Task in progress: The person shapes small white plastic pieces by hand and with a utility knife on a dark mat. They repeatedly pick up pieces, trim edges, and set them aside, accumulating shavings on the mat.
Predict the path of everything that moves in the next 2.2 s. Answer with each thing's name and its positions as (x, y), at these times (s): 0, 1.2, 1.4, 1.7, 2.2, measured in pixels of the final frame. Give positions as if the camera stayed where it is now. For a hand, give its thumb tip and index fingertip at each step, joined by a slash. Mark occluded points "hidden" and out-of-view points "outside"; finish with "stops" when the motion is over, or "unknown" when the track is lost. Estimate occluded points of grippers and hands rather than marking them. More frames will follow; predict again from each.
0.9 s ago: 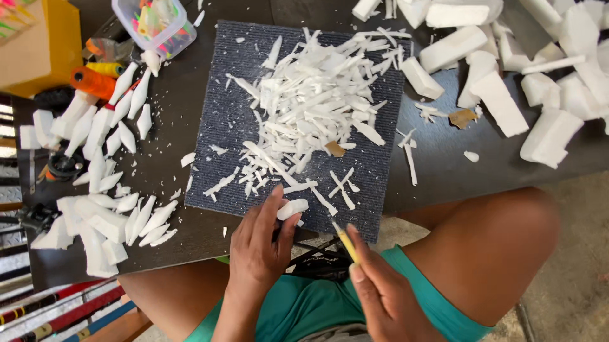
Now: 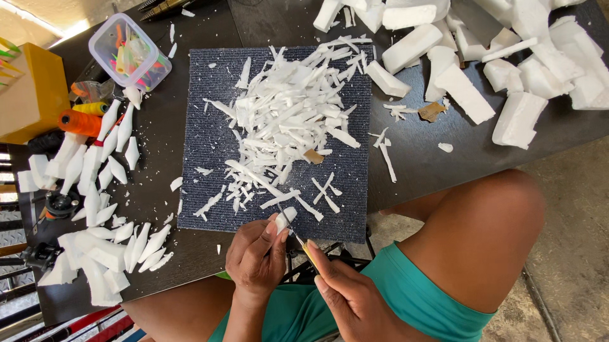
small white foam piece: (285, 219) (280, 217) (282, 218) (282, 217) (267, 220)
yellow utility knife: (308, 252) (308, 245) (307, 240) (318, 253) (338, 249)
left hand: (285, 234)/(275, 227) (280, 228)/(270, 224) (281, 231)/(273, 228) (281, 231)/(272, 230) (256, 232)/(253, 220)
right hand: (321, 283)/(310, 243) (319, 273)/(309, 236) (316, 266)/(307, 231) (326, 278)/(318, 244) (345, 267)/(336, 228)

